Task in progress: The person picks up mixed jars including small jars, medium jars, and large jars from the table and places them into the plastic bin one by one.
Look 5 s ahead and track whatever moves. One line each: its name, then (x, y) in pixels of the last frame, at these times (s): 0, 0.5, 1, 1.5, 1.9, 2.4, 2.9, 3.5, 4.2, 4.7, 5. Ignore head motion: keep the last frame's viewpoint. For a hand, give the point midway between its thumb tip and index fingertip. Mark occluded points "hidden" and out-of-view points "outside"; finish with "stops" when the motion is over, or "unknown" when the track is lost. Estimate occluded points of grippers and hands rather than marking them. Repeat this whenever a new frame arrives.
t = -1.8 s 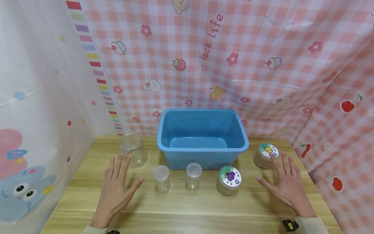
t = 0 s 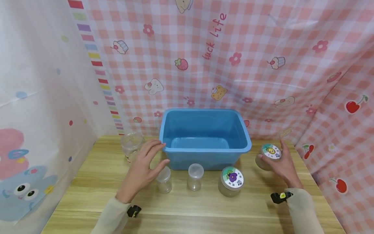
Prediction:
clear jar with yellow cartoon lid: (269, 157) (269, 157) (269, 157) (269, 157) (268, 157) (268, 158) (269, 153) (268, 149) (268, 147) (268, 145) (267, 143)
left hand: (167, 151) (172, 152) (173, 151) stops

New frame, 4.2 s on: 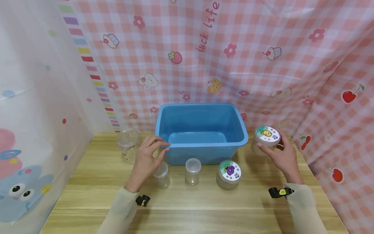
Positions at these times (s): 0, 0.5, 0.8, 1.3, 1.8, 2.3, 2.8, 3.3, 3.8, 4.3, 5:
clear jar with yellow cartoon lid: (265, 140) (265, 138) (265, 136) (264, 130) (258, 124) (245, 122) (238, 122) (225, 133) (215, 136) stops
right hand: (262, 134) (263, 134) (263, 132) (261, 127) (254, 120) (241, 118) (233, 119) (230, 121) (233, 127) (235, 135) (239, 145)

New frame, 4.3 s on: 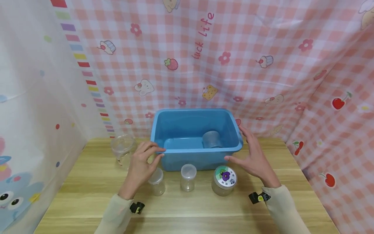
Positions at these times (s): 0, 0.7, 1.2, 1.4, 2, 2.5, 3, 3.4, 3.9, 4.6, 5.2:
clear jar with purple grape lid: (224, 181) (224, 181) (224, 181) (224, 181) (225, 180) (224, 180) (222, 182) (222, 182) (222, 179) (223, 168) (227, 148)
right hand: (230, 140) (234, 150) (230, 158) (228, 163) (221, 175) (220, 175) (219, 177) (218, 177) (218, 173) (220, 163) (224, 144)

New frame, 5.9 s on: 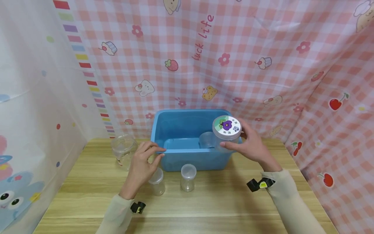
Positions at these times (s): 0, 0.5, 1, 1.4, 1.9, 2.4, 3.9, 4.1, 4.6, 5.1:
clear jar with purple grape lid: (226, 133) (224, 127) (215, 125) (208, 134) (192, 145) stops
right hand: (222, 130) (218, 125) (210, 125) (209, 126) (210, 125) (210, 135) (204, 160) (204, 164) (203, 171) (197, 170)

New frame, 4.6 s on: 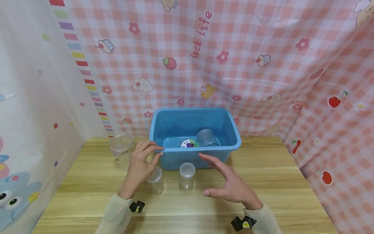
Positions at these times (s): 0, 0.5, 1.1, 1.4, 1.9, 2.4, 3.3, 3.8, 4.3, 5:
small clear jar with translucent lid: (187, 176) (187, 176) (187, 176) (187, 176) (187, 176) (187, 177) (192, 171) (201, 161) (213, 141) (220, 126)
right hand: (201, 170) (196, 169) (189, 169) (187, 169) (185, 169) (186, 169) (191, 164) (202, 154) (213, 135) (216, 119)

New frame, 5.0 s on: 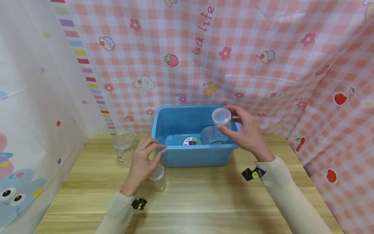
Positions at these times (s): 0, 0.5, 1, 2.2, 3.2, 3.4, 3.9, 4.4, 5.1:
small clear jar with translucent lid: (222, 124) (220, 122) hidden (225, 142) stops
left hand: (165, 148) (165, 148) (165, 147) (165, 147) (165, 148) (165, 149) (164, 151) (157, 153) (159, 167)
right hand: (218, 117) (214, 119) (214, 123) (218, 141) (222, 147) stops

